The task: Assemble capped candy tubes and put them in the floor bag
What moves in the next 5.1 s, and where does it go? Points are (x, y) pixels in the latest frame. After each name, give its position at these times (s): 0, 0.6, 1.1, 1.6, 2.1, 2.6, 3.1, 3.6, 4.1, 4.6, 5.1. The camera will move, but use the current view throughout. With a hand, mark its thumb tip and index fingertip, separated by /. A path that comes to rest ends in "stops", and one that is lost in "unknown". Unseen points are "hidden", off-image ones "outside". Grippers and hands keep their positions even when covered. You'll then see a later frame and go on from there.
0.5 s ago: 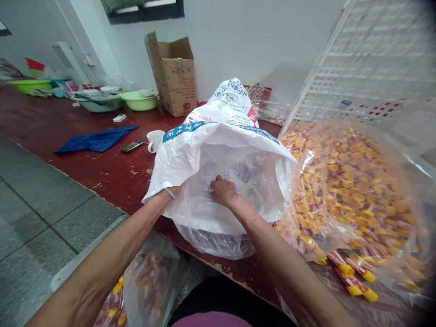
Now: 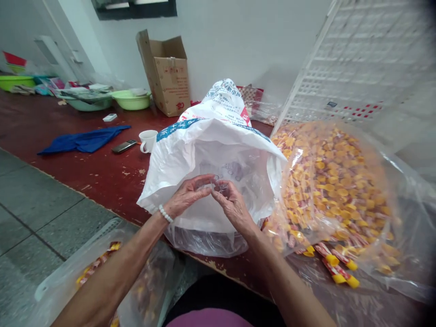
bunch of clear plastic tubes: (213, 186) (218, 202) (222, 214) (207, 220) (230, 262) (263, 282) (281, 297) (286, 304) (282, 289) (285, 295) (288, 300)
yellow-capped candy stick: hidden hidden hidden hidden hidden (336, 270) (321, 309) (300, 297) (295, 285) (300, 305) (306, 306)
yellow-capped candy stick: hidden hidden hidden hidden hidden hidden (391, 299) (391, 299) (367, 280) outside (311, 306)
left hand: (213, 188)/(215, 176) (220, 186)/(219, 176) (225, 207)/(236, 195) (225, 220)/(218, 217) (245, 277)/(250, 266) (282, 299)/(281, 275) (303, 319)/(303, 300) outside/(308, 315) (308, 308)/(295, 287) (310, 320)/(308, 303) outside/(313, 317)
right hand: (214, 189)/(215, 185) (227, 207)/(225, 197) (222, 210)/(222, 204) (228, 256)/(216, 230) (235, 282)/(239, 254) (336, 275)/(341, 274) (330, 321)/(313, 285) outside/(300, 297) (354, 279)/(352, 272) (342, 323)/(322, 299) outside/(299, 290)

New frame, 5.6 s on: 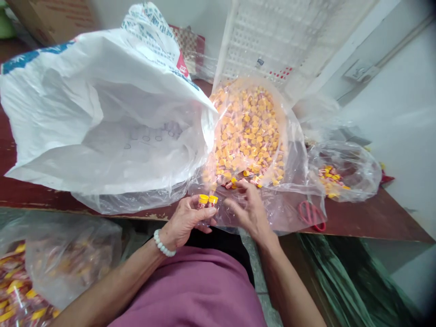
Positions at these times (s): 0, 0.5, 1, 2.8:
yellow-capped candy stick: (213, 201) (222, 210) (217, 214) hidden
yellow-capped candy stick: (203, 201) (214, 209) (211, 211) hidden
yellow-capped candy stick: (241, 185) (227, 202) (209, 207) hidden
left hand: (219, 211)/(216, 207) (222, 219)/(224, 212) (223, 227)/(220, 223) (10, 253)/outside
right hand: (225, 203)/(232, 185) (233, 204)/(228, 194) (206, 235)/(212, 206) (207, 205)/(212, 190)

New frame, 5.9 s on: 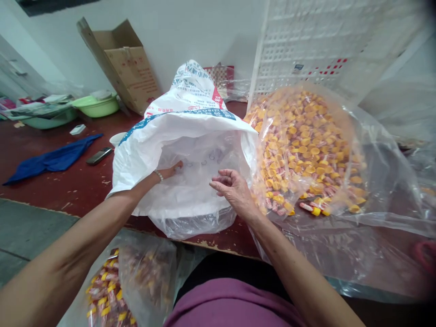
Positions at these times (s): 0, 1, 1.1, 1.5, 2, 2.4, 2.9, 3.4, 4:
bunch of clear plastic tubes: hidden (132, 201) (132, 201) (205, 224) (223, 217) (227, 222) (240, 223) (248, 230) (255, 241)
right hand: (211, 182)/(218, 172) (204, 187)/(204, 182) (203, 186)/(201, 185) (215, 196)/(210, 194) unknown

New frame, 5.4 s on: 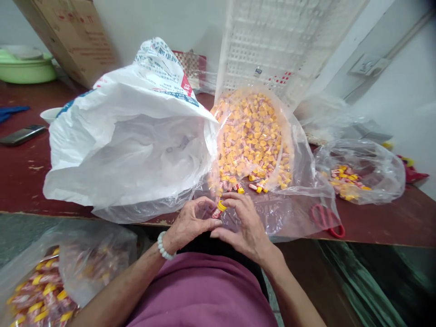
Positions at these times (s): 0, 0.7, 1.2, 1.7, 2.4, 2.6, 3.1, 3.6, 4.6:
bunch of clear plastic tubes: (206, 213) (203, 210) (215, 218) (211, 219) (214, 216) (215, 218) (215, 219) (213, 219) (208, 223)
yellow-capped candy stick: (219, 210) (213, 206) (222, 219) (223, 215) (224, 211) (223, 216) (223, 220) (224, 214) (219, 214)
yellow-capped candy stick: hidden (240, 188) (222, 211) (215, 211) (213, 209) (216, 211) (221, 215) (216, 212) (209, 212)
yellow-capped candy stick: hidden hidden hidden hidden (250, 194) (223, 210) (216, 211) (208, 210) (199, 211)
left hand: (223, 223)/(219, 214) (219, 216)/(214, 208) (229, 226)/(229, 213) (231, 228)/(227, 219) (228, 223)/(221, 217) (229, 226)/(225, 218) (230, 232)/(228, 222) (228, 229)/(222, 225) (224, 226)/(223, 215)
right hand: (215, 226)/(221, 206) (240, 189)/(239, 186) (230, 214)/(219, 198) (208, 231)/(210, 212) (247, 195)/(247, 192) (232, 212)/(224, 205) (212, 239)/(218, 210) (209, 241)/(222, 200) (202, 242)/(221, 202)

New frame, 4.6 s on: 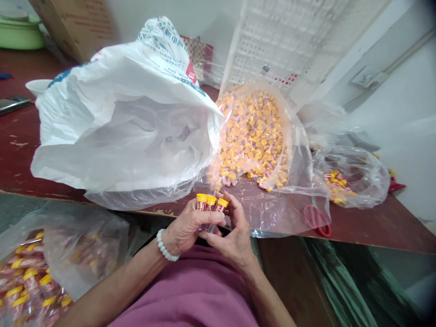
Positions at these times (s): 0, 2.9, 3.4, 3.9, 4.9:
white woven sack: (132, 118) hidden hidden (157, 122) (151, 114)

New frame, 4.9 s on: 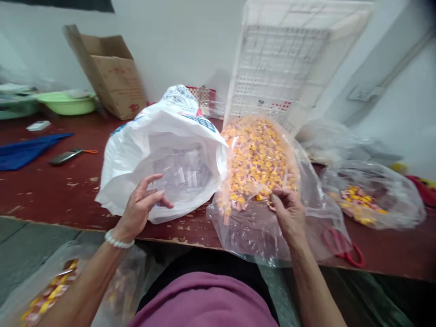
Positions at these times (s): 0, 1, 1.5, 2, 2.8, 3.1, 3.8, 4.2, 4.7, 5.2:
yellow-capped candy tube: (272, 202) (245, 217) (226, 234) (168, 185) (175, 179) (191, 212) (196, 211) (201, 217) (203, 220) (208, 223)
yellow-capped candy stick: hidden hidden hidden hidden (249, 204) (225, 197) (220, 208) (218, 206) (214, 220) (220, 223)
clear plastic tube: hidden hidden hidden hidden (183, 177) (201, 212) (207, 211) (209, 216) (210, 232) (216, 238)
left hand: (169, 191)/(169, 179) (231, 245)/(231, 240) (225, 219)/(230, 239) (180, 186)/(181, 188) (185, 184)/(188, 178) (206, 221)/(211, 210) (214, 216)/(212, 204) (217, 225)/(219, 213) (216, 228)/(219, 230) (221, 229)/(224, 235)
right hand: (271, 196)/(267, 192) (244, 219)/(247, 210) (231, 244)/(231, 224) (239, 205)/(240, 201) (248, 203)/(250, 200) (225, 199)/(227, 195) (218, 213)/(222, 211) (221, 212)/(223, 206) (201, 248)/(213, 210) (206, 258)/(219, 213)

